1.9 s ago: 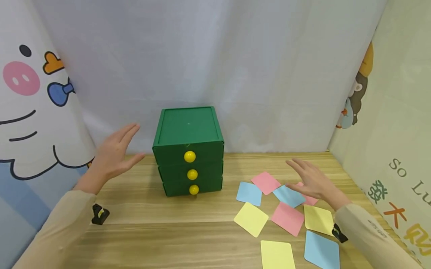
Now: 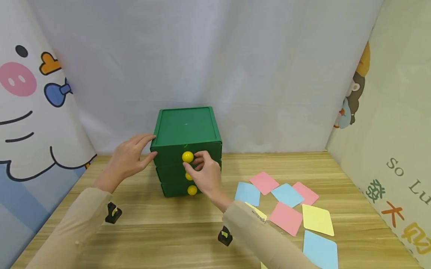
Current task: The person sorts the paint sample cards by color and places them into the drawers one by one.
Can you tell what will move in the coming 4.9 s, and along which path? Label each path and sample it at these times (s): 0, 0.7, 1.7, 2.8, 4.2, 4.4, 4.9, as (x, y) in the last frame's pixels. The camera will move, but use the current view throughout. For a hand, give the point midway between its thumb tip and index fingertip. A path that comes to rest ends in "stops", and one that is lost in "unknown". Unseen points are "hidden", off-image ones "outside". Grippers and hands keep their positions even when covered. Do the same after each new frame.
top green drawer with yellow knob: (187, 155) (187, 154) (188, 163) (188, 176) stops
right hand: (188, 159) (186, 156) (187, 168) (189, 185) (247, 214) (247, 215) (249, 206)

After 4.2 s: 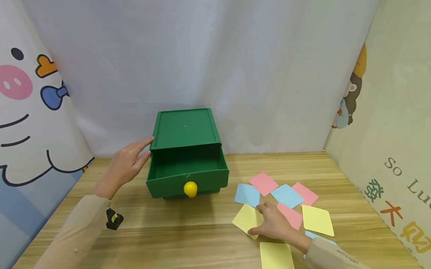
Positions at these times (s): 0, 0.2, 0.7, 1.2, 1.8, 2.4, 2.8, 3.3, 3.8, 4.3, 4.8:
yellow paint sample card: (249, 221) (249, 221) (248, 220) (252, 201) (251, 161) (237, 139) (217, 145) (205, 163) (206, 166) stops
right hand: (247, 215) (247, 217) (249, 207) (254, 185) (254, 149) (236, 123) (218, 128) (205, 147) (208, 153) (211, 151) (238, 156)

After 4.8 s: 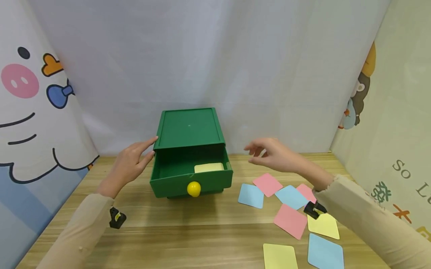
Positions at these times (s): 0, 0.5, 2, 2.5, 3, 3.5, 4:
yellow paint sample card: (280, 259) (280, 259) (278, 256) (269, 214) (249, 168) (219, 148) (197, 152)
right hand: (243, 156) (270, 209) (278, 235) (271, 194) (256, 152) (227, 133) (206, 137)

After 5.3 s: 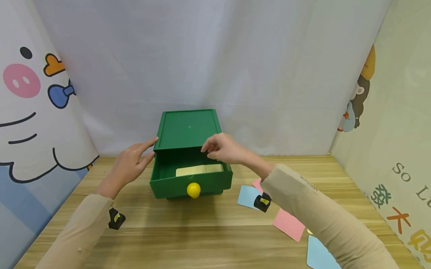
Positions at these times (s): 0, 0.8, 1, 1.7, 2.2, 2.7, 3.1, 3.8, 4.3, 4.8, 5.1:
yellow paint sample card: (310, 232) (310, 232) (310, 232) (324, 224) (325, 225) (325, 219) (315, 198) (270, 157) (229, 144) (193, 155) (182, 166)
right hand: (205, 153) (282, 179) (299, 194) (312, 218) (312, 217) (320, 204) (310, 183) (266, 142) (228, 130) (198, 139) (187, 151)

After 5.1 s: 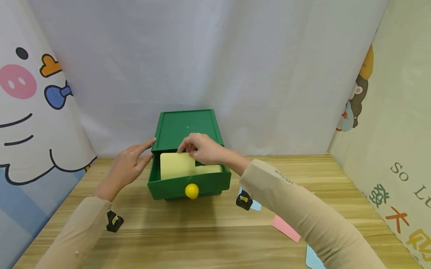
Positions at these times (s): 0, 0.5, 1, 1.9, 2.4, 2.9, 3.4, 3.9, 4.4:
top green drawer with yellow knob: (189, 179) (189, 179) (189, 179) (189, 179) (189, 179) (189, 178) (189, 170) (189, 162) (189, 160)
right hand: (185, 151) (179, 160) (178, 155) (198, 185) (191, 190) (190, 186) (189, 177) (189, 167) (188, 163)

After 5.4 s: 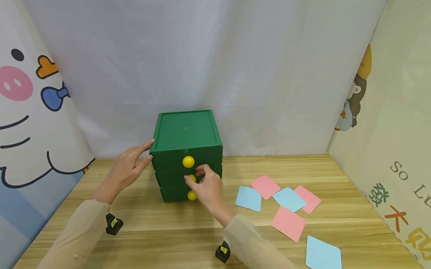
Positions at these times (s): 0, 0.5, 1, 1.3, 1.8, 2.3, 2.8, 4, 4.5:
middle green drawer with yellow knob: (190, 177) (189, 177) (189, 178) (189, 181) (190, 187) (191, 198) (190, 204) stops
right hand: (189, 171) (189, 177) (189, 178) (189, 181) (190, 191) (191, 206) (190, 214) (263, 206) (285, 219)

